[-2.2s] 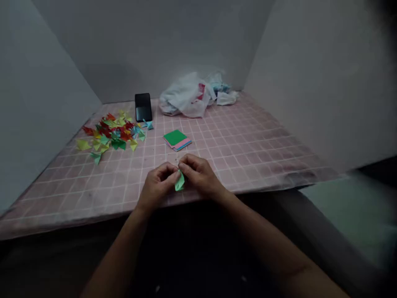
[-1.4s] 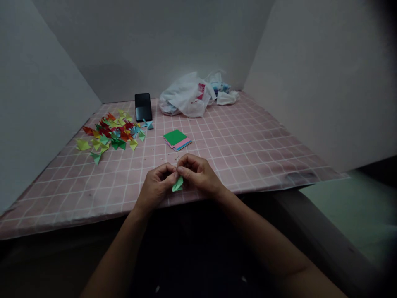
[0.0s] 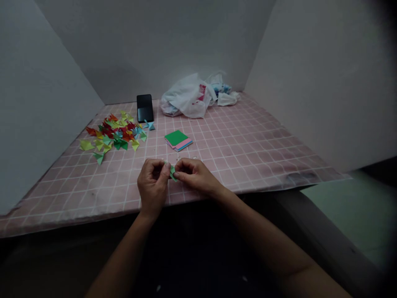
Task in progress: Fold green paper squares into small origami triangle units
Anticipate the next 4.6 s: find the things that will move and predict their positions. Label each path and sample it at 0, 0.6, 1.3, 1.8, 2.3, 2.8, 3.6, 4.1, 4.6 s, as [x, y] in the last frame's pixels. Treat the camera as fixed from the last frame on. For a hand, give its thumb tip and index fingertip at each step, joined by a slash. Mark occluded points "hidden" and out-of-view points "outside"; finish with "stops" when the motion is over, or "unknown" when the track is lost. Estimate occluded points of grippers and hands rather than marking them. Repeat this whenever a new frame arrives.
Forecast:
light green folded origami paper: [172, 172] [174, 166] [177, 163] [177, 161] [175, 167] [175, 167] [181, 168] [182, 169] [176, 174]
left hand: [168, 164]/[167, 169] [165, 162]/[171, 168] [174, 166]/[170, 165] [177, 169]/[172, 163] [174, 170]/[173, 169] [170, 166]/[167, 163] [182, 171]/[181, 175] [184, 173]/[179, 177] [175, 164]/[176, 170]
right hand: [172, 176]/[176, 176] [179, 165]/[182, 168] [182, 160]/[183, 159] [176, 168]/[179, 167] [180, 169]/[179, 169] [181, 169]/[180, 172] [181, 160]/[186, 169] [186, 153]/[189, 170] [178, 166]/[182, 170]

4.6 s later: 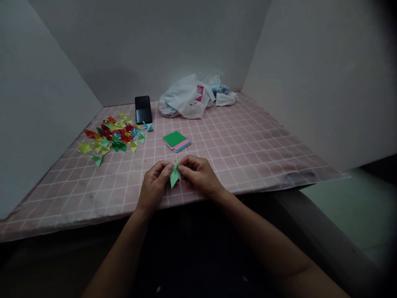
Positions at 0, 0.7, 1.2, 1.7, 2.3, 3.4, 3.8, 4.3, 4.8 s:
light green folded origami paper: [174, 175] [173, 180] [173, 180] [173, 180] [173, 180] [175, 181] [180, 169] [178, 170] [177, 172]
left hand: [172, 165]/[174, 171] [174, 167]/[172, 171] [173, 167]/[173, 172] [174, 168]/[172, 171] [175, 168]/[173, 172] [181, 173]/[178, 178] [179, 173]/[177, 178] [177, 168]/[174, 174] [179, 170]/[175, 180]
right hand: [176, 168]/[180, 171] [174, 170]/[178, 175] [175, 171]/[179, 176] [175, 171]/[179, 176] [175, 171]/[179, 177] [175, 165]/[182, 173] [182, 158]/[188, 168] [179, 161]/[184, 169] [174, 165]/[181, 171]

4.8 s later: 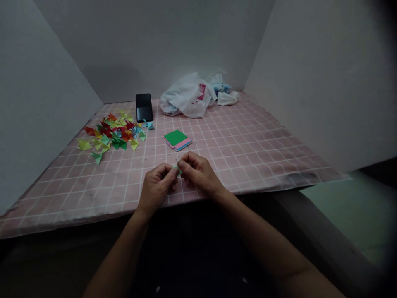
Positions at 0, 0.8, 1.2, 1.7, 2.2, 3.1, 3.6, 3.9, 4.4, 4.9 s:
light green folded origami paper: [179, 171] [177, 167] [175, 169] [173, 167] [181, 163] [179, 165] [176, 166] stops
left hand: [180, 169]/[176, 178] [171, 163]/[173, 165] [176, 165]/[173, 174] [168, 160]/[167, 172] [181, 167]/[182, 160] [179, 167]/[177, 171] [177, 168]/[174, 170] [178, 169]/[174, 171] [177, 168]/[176, 173] [174, 167]/[173, 170]
right hand: [175, 163]/[183, 170] [180, 162]/[184, 174] [177, 165]/[181, 176] [177, 163]/[181, 172] [184, 161]/[190, 168] [178, 165]/[183, 166] stops

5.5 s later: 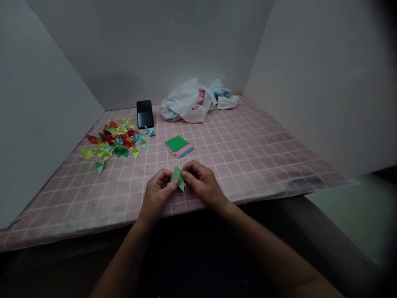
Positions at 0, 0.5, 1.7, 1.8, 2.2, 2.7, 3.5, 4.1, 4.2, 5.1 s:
left hand: [181, 179]/[177, 181] [182, 182]/[176, 185] [176, 176]/[175, 173] [175, 175]/[176, 174] [178, 177]/[177, 175] [178, 177]/[175, 177] [179, 178]/[176, 177] [177, 176]/[175, 171] [177, 176]/[176, 171] [170, 178]/[171, 178]

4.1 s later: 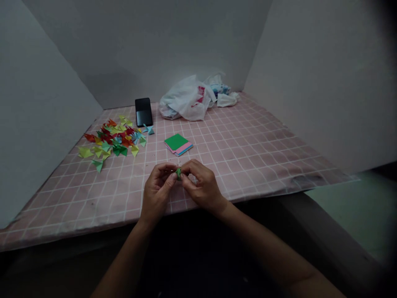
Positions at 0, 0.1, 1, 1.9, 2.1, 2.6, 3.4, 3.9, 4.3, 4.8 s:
light green folded origami paper: [179, 173] [178, 173] [178, 173] [177, 175] [177, 174] [177, 176] [185, 169] [190, 165] [179, 144] [173, 147]
left hand: [177, 174]/[175, 169] [177, 174]/[176, 169] [170, 176]/[171, 176] [175, 179]/[175, 174] [174, 179]/[173, 176] [174, 180]/[178, 179] [179, 173]/[184, 176] [180, 167]/[185, 171] [175, 149]/[176, 149] [169, 149]/[171, 147]
right hand: [182, 173]/[183, 180] [181, 174]/[182, 181] [183, 174]/[182, 178] [183, 177]/[182, 183] [186, 174]/[185, 180] [183, 173]/[186, 177] [186, 167]/[191, 171] [194, 166]/[194, 163] [184, 146]/[182, 141] [174, 142]/[175, 152]

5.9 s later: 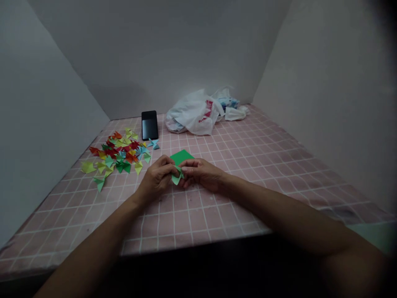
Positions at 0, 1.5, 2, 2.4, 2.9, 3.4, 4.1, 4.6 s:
left hand: [170, 172]/[178, 178] [177, 168]/[174, 170] [176, 169]/[174, 172] [178, 172]/[177, 171] [180, 169]/[178, 172] [178, 168]/[176, 172] [180, 172]/[176, 170] [178, 172]/[175, 171]

